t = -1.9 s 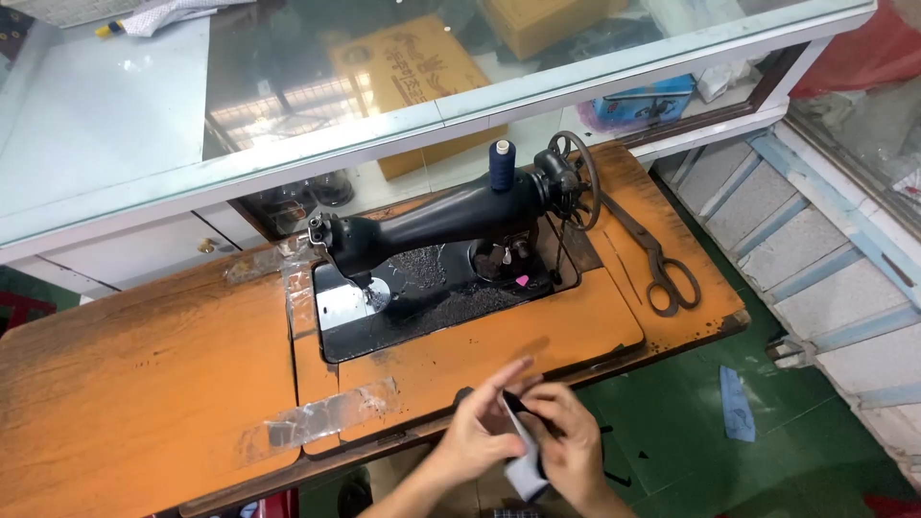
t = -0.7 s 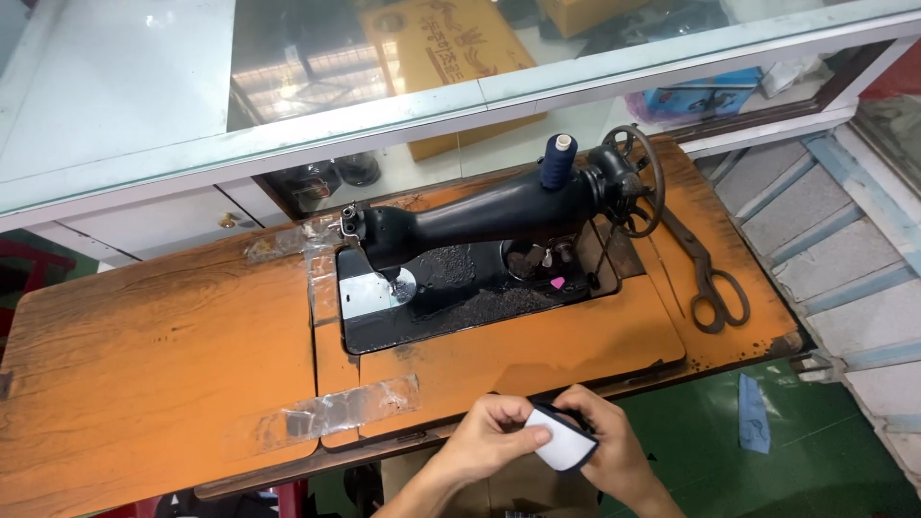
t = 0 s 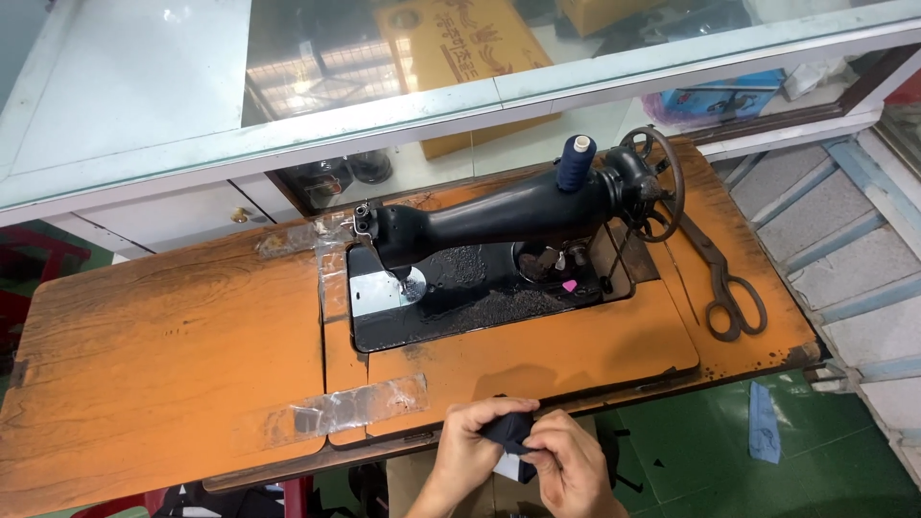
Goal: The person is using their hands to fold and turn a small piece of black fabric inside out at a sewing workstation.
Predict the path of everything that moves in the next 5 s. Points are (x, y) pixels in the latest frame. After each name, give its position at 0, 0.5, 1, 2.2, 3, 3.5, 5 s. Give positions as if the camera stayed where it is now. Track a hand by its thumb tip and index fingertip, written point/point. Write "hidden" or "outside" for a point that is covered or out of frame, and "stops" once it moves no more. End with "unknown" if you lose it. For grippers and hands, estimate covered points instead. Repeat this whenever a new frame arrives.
black fabric piece with white lining: (511, 439) (503, 461) (532, 470) (564, 452) (592, 447) (584, 445) (453, 424)
left hand: (515, 425)/(531, 410) (497, 453)/(496, 433) (448, 494)/(420, 439) (575, 441)/(560, 443) (586, 474)/(575, 463) (593, 480)/(571, 481) (376, 381)/(425, 345)
right hand: (533, 448)/(533, 447) (488, 488)/(498, 445) (636, 426)/(608, 414) (582, 466)/(585, 448) (599, 445)/(583, 416) (591, 458)/(583, 413) (741, 257)/(738, 244)

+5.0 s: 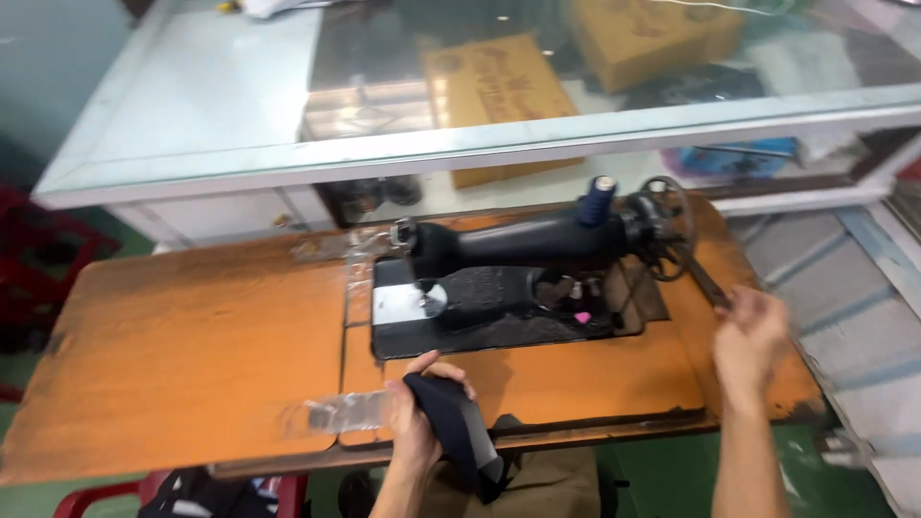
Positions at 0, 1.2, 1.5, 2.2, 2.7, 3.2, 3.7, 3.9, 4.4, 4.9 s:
black fabric piece with white lining: (458, 432) (449, 490) (470, 468) (496, 473) (502, 476) (495, 474) (501, 478) stops
left hand: (391, 382)/(438, 354) (427, 458)/(450, 437) (444, 433)/(458, 408) (469, 436)/(484, 414) (478, 437)/(493, 419) (469, 427)/(486, 423) (478, 432)/(492, 426) (483, 435)/(493, 424) (478, 432)/(493, 427) (484, 440)/(496, 431)

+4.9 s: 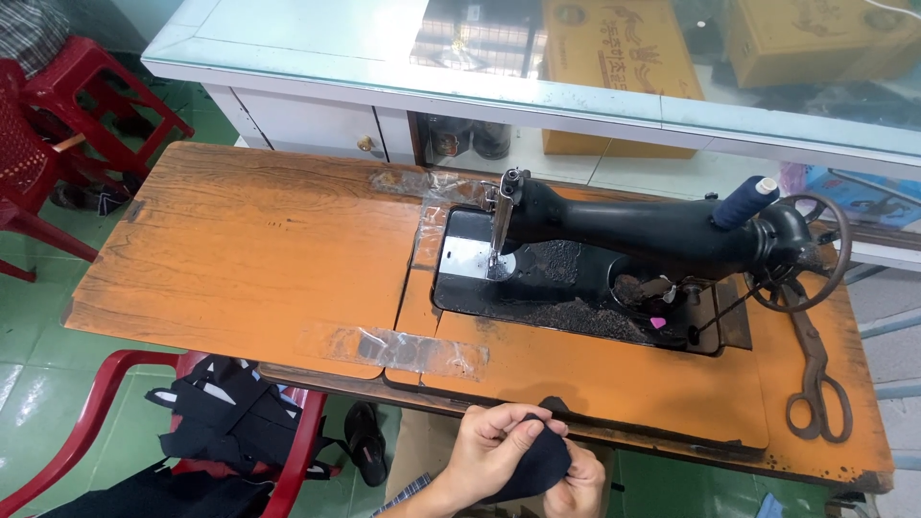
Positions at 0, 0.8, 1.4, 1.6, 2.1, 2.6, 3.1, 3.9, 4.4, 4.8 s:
left hand: (539, 423)/(551, 416) (538, 412)/(551, 422) (540, 412)/(557, 414) (543, 410)/(557, 421) (543, 420)/(559, 418) (537, 404)/(551, 416) (536, 412)/(548, 412) (534, 411)/(550, 423) (538, 421)/(555, 425) (531, 414)/(547, 416)
right hand: (539, 448)/(531, 451) (544, 448)/(531, 441) (547, 458)/(539, 457) (552, 460)/(542, 464) (547, 447)/(534, 446) (548, 449)/(538, 443) (548, 457)/(537, 443) (543, 452)/(543, 438) (558, 443)/(549, 439) (541, 456)/(537, 438)

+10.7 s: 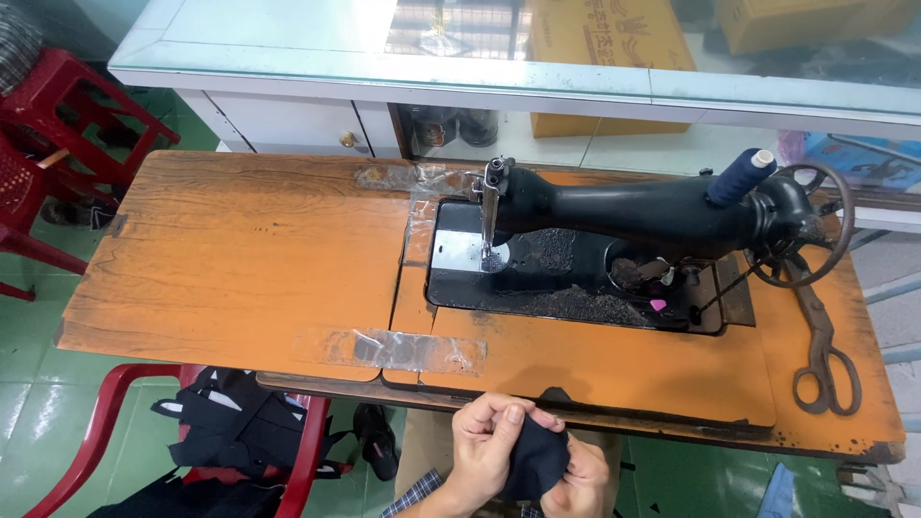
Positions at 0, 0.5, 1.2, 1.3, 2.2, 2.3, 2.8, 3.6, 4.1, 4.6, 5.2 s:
black fabric piece with white lining: (537, 458) (451, 425) (516, 421) (523, 430) (529, 419) (530, 418) (528, 411) (531, 421) (517, 405) (522, 405) (530, 401)
thin metal rod: hidden (591, 319) (614, 344) stops
left hand: (519, 407)/(534, 409) (416, 374)/(430, 365) (532, 432)/(533, 394) (524, 417)/(538, 390) (516, 401)/(535, 384) (517, 401)/(536, 385) (512, 395)/(531, 380) (526, 398)/(538, 384) (505, 379)/(521, 366) (511, 382)/(526, 370) (517, 383)/(532, 369)
right hand: (552, 487)/(532, 432) (602, 344)/(601, 337) (542, 412)/(538, 402) (551, 412)/(546, 398) (543, 453)/(553, 462) (542, 453)/(553, 461) (539, 446)/(550, 444) (547, 458)/(563, 473) (533, 442)/(548, 444) (539, 443)/(553, 459) (542, 432)/(553, 444)

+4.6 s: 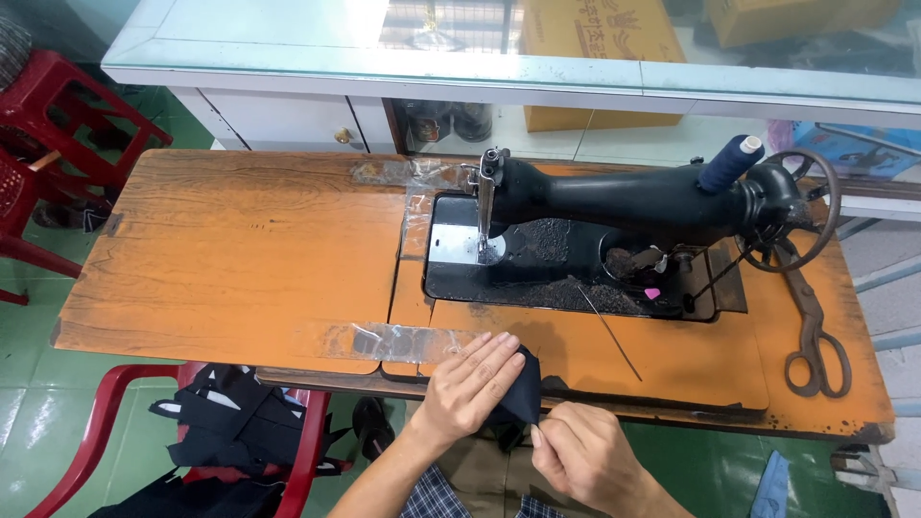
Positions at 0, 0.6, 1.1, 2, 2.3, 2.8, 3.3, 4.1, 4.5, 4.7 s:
black fabric piece with white lining: (520, 391) (527, 388) (517, 393) (492, 405) (474, 403) (484, 373) (522, 411) (535, 413) stops
thin metal rod: (609, 331) (609, 331) (609, 331) (609, 331) (605, 315) (531, 396) hidden hidden hidden hidden
left hand: (508, 369)/(522, 357) (514, 369)/(529, 356) (501, 363)/(523, 342) (493, 419)/(483, 410) (469, 407)/(463, 406) (474, 382)/(480, 366) (504, 416)/(523, 356) (520, 381)/(543, 350) (528, 407)/(545, 377) (534, 397)/(550, 377)
right hand: (537, 428)/(550, 444) (539, 418)/(550, 430) (542, 431)/(555, 402) (537, 400)/(532, 382) (601, 334)/(612, 336) (568, 409)/(554, 403) (549, 410)/(543, 415) (546, 411)/(542, 392) (542, 421)/(539, 427) (545, 425)/(543, 397)

